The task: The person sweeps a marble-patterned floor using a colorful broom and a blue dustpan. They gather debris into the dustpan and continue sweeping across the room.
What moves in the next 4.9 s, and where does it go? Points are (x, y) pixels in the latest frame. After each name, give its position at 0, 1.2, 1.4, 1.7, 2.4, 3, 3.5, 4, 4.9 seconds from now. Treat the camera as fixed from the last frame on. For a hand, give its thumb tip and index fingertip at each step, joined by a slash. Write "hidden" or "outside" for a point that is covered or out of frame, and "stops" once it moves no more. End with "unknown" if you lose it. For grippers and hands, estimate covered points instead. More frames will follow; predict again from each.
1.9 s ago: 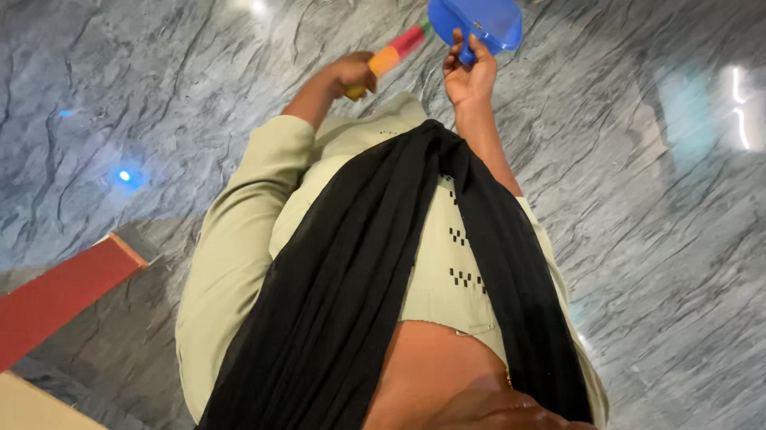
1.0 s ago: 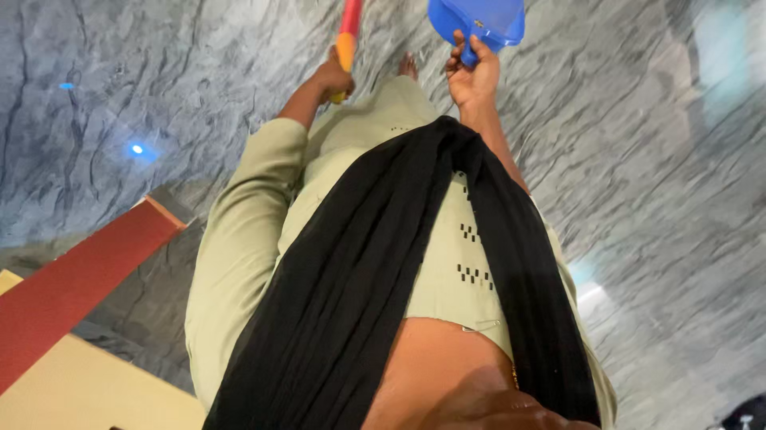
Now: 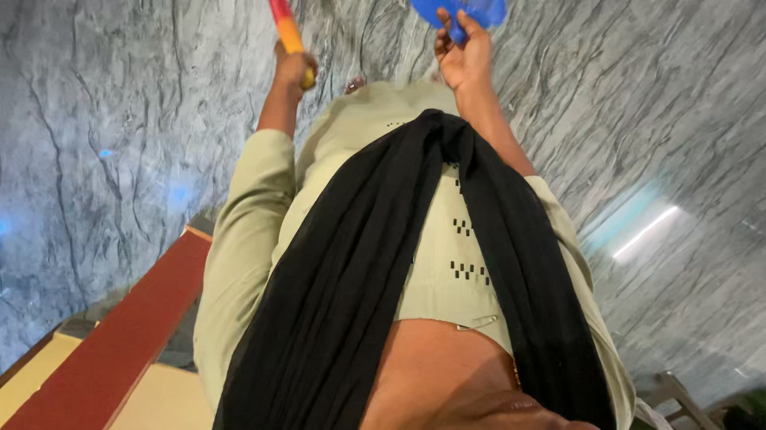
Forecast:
broom with colorful striped handle: (279, 6) (426, 39) (413, 53) (487, 68) (494, 68) (523, 35) outside outside outside
blue plastic dustpan: (460, 10) (548, 60) (546, 67) (562, 75) (606, 89) (621, 71) (692, 19) outside outside
left hand: (315, 55)/(288, 27) (423, 112)/(407, 75) (423, 138)/(402, 113) (455, 153)/(442, 125) (486, 117)/(476, 84) (510, 123)/(489, 93) (576, 52)/(572, 24) (531, 20)/outside (613, 24)/outside
right hand: (464, 15)/(457, 11) (546, 76)/(538, 73) (547, 83)/(538, 80) (560, 93)/(551, 90) (594, 106)/(591, 100) (617, 91)/(611, 87) (685, 43)/(675, 40) (692, 11)/(682, 11) (719, 14)/(709, 10)

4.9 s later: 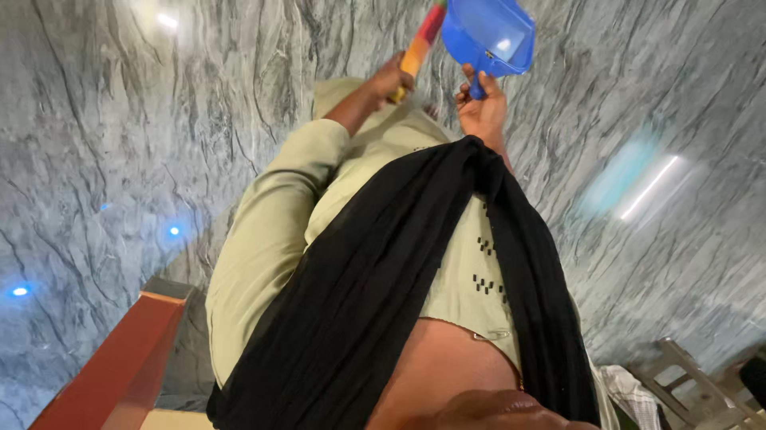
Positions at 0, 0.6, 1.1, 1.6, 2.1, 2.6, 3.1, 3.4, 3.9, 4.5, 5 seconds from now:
broom with colorful striped handle: (442, 5) outside outside outside outside outside outside (406, 28) (460, 62) (425, 100) (427, 137)
blue plastic dustpan: (487, 35) outside outside outside outside outside outside outside (542, 26) (529, 92) (527, 109)
left hand: (410, 85)/(406, 53) (383, 81)/(361, 51) (463, 55)/(450, 17) outside outside (530, 22)/outside (467, 54)/(446, 19) (431, 113)/(403, 88) (446, 151)/(432, 120) (427, 172)/(407, 144) (420, 216)/(405, 191)
right hand: (483, 74)/(480, 68) (508, 33)/(499, 32) (550, 21)/(541, 19) outside outside outside outside (550, 12)/(537, 10) (540, 59)/(537, 54) (528, 120)/(525, 116) (529, 134)/(525, 132)

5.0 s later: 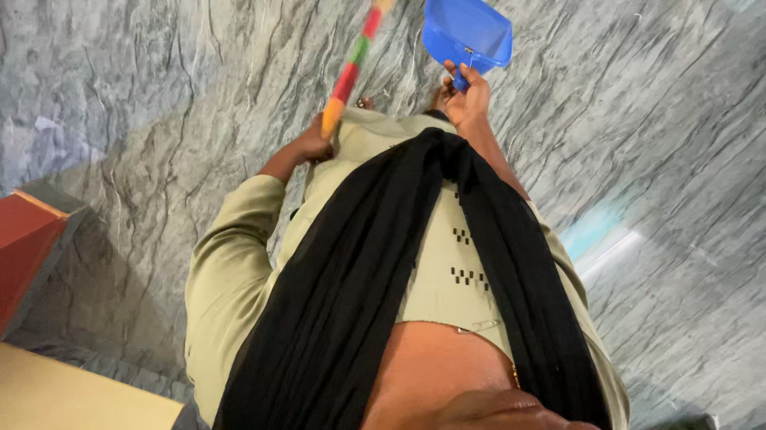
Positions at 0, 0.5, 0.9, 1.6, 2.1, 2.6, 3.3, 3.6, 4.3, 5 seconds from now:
broom with colorful striped handle: (358, 50) (473, 19) outside (473, 37) (558, 1) outside outside outside outside outside
blue plastic dustpan: (467, 33) (520, 47) (514, 40) (556, 30) (622, 5) (590, 10) outside outside outside outside
left hand: (332, 144)/(324, 115) (419, 101)/(421, 71) (381, 96)/(370, 61) (425, 123)/(425, 88) (507, 72)/(509, 38) (452, 77)/(433, 50) (526, 37)/outside outside outside outside
right hand: (465, 66)/(461, 66) (512, 85)/(508, 78) (512, 73)/(507, 69) (553, 61)/(545, 59) (609, 46)/(604, 37) (589, 41)/(577, 39) (637, 4)/(627, 2) outside outside outside

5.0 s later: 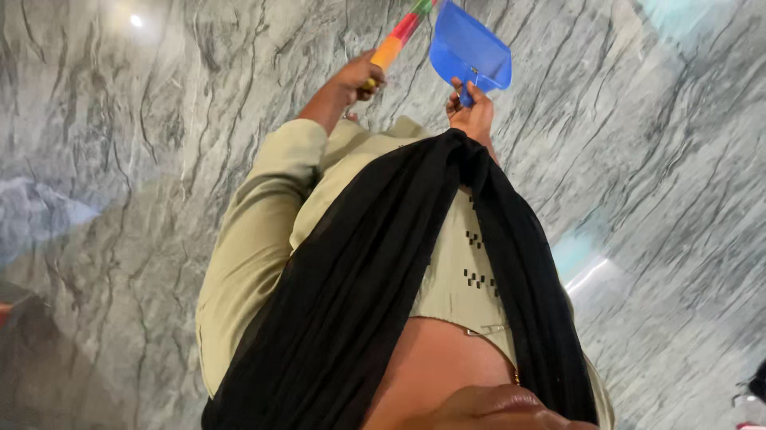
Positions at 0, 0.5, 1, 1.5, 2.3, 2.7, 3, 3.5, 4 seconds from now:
broom with colorful striped handle: (423, 7) (327, 38) (402, 77) (481, 112) (493, 88) (483, 84) (501, 58) (492, 55) (479, 106)
blue plastic dustpan: (470, 51) (476, 59) (492, 83) (514, 83) (441, 89) (426, 74) (453, 71) (431, 58) (419, 72)
left hand: (382, 79)/(380, 54) (348, 118)/(331, 98) (399, 154)/(381, 135) (482, 137)/(467, 122) (481, 103)/(490, 121) (472, 101)/(473, 108) (487, 115)/(491, 127) (435, 103)/(441, 112) (424, 101)/(422, 106)
right hand: (470, 85)/(464, 82) (483, 91)/(475, 89) (500, 112)/(491, 110) (520, 115)/(512, 110) (497, 116)/(483, 123) (506, 103)/(491, 105) (478, 114)/(469, 117) (495, 97)/(491, 97) (496, 157)/(499, 155)

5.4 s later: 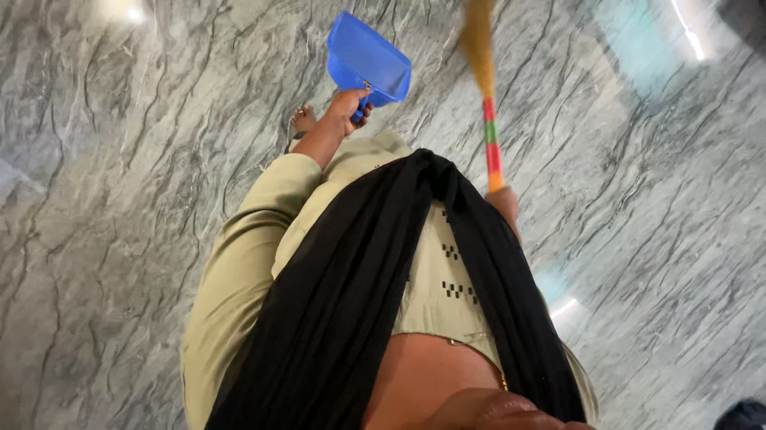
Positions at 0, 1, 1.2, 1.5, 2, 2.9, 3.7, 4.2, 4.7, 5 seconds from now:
broom with colorful striped handle: (491, 133) (398, 69) (426, 41) (476, 34) outside outside outside outside outside outside
blue plastic dustpan: (369, 62) (344, 61) (353, 42) (350, 13) outside outside outside outside outside outside
left hand: (370, 87)/(371, 95) (346, 81)/(351, 91) (351, 67)/(356, 79) (350, 42)/(353, 54) (340, 5)/(338, 7) outside outside outside outside outside
right hand: (479, 190)/(490, 193) (425, 115)/(424, 118) (453, 96)/(452, 96) (484, 66)/(481, 73) (429, 43)/(434, 38) outside outside outside outside outside

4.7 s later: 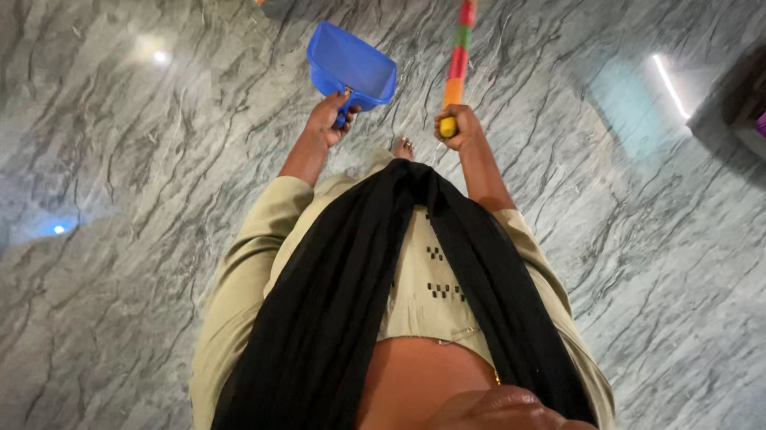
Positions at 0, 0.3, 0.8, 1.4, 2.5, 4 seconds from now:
broom with colorful striped handle: (463, 37) (384, 52) (435, 42) (433, 60) (427, 139) (443, 190)
blue plastic dustpan: (352, 67) (336, 65) (325, 62) (318, 72) (284, 118) (307, 181)
left hand: (347, 93)/(350, 92) (333, 91)/(336, 89) (323, 85)/(327, 83) (320, 98)/(322, 96) (292, 135)/(291, 136) (314, 204)/(315, 199)
right hand: (441, 109)/(442, 109) (413, 107)/(413, 112) (456, 78)/(453, 82) (419, 111)/(421, 113) (429, 166)/(429, 168) (453, 218)/(453, 219)

